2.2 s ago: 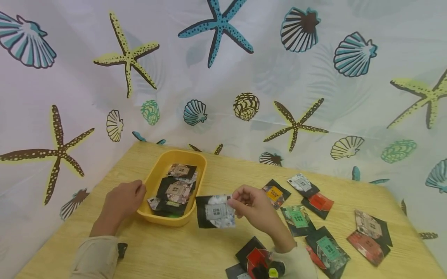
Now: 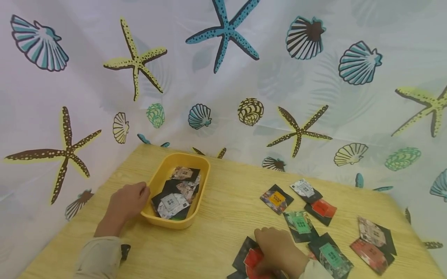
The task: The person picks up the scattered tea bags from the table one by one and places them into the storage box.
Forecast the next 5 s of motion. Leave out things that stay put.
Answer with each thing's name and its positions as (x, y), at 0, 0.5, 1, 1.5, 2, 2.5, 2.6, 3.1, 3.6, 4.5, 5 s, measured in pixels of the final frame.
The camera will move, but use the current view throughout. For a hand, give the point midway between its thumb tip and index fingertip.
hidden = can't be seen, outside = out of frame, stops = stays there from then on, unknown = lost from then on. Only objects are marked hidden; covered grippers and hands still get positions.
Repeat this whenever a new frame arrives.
red and black tea bag: (251, 260) (236, 236) (217, 205) (186, 197) (182, 198) (174, 208) stops
white and black tea bag: (235, 276) (235, 276) (235, 276) (235, 276) (235, 276) (235, 276) (235, 276) (235, 276) (239, 274) (229, 257) (195, 195)
right hand: (258, 253) (241, 230) (224, 205) (201, 189) (196, 188) (205, 196) (212, 204) (251, 233) (240, 265) (238, 239) (212, 188)

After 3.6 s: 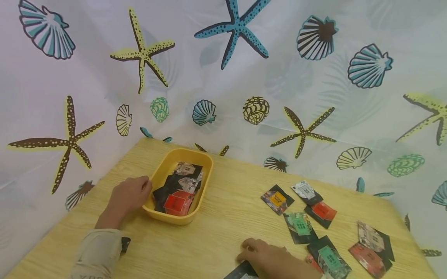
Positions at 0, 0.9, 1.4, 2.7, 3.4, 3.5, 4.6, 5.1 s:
white and black tea bag: (242, 273) (232, 255) (198, 192) (181, 187) stops
orange-label black tea bag: (279, 266) (279, 266) (279, 266) (279, 266) (280, 264) (281, 264) (268, 251) (265, 249)
right hand: (240, 264) (240, 238) (215, 186) (263, 249) (280, 258) (281, 258) (268, 235) (267, 232)

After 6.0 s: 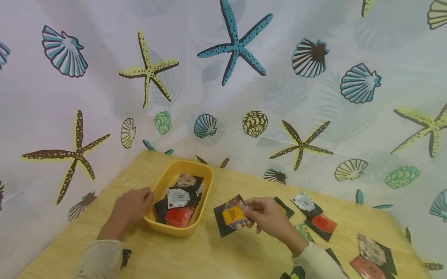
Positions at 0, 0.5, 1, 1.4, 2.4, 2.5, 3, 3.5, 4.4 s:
orange-label black tea bag: (233, 215) (210, 192) (203, 181) (195, 184) stops
dark green tea bag: hidden hidden hidden hidden hidden hidden hidden outside (260, 244)
right hand: (243, 204) (226, 188) (216, 180) (216, 190) (287, 272) (287, 275) outside (283, 277) (264, 224)

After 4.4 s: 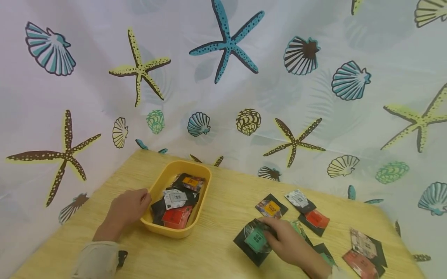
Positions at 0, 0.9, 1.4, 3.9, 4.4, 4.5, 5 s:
dark green tea bag: (254, 241) (189, 203) (171, 213) stops
right hand: (258, 222) (202, 198) (187, 196) outside outside outside (279, 274)

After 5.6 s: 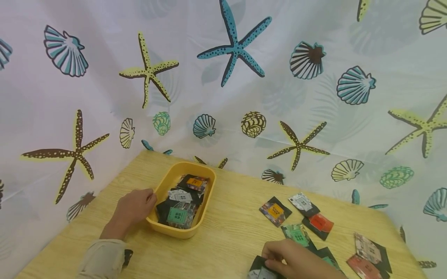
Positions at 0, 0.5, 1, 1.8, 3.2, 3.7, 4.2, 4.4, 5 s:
white and black tea bag: (263, 271) (253, 258) (233, 236) (195, 199) (184, 193) stops
dark green floral tea bag: outside outside outside outside outside outside (261, 278) (255, 276) (232, 259)
right hand: (264, 258) (254, 237) (239, 219) (208, 189) (270, 268) (267, 276) (262, 274) (257, 264) (236, 238)

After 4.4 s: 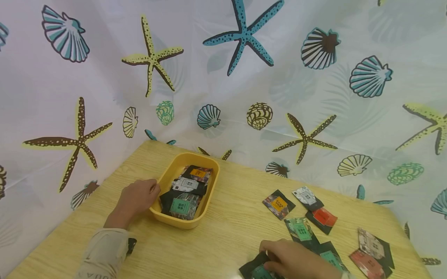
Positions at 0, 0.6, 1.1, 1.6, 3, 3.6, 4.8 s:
dark green floral tea bag: (258, 270) (236, 252) (202, 192) (182, 204) stops
light green tea bag: (302, 232) (302, 232) (302, 232) (302, 232) (299, 232) (297, 233) (210, 191)
right hand: (261, 258) (239, 231) (217, 185) (202, 190) (296, 227) (296, 227) (223, 182)

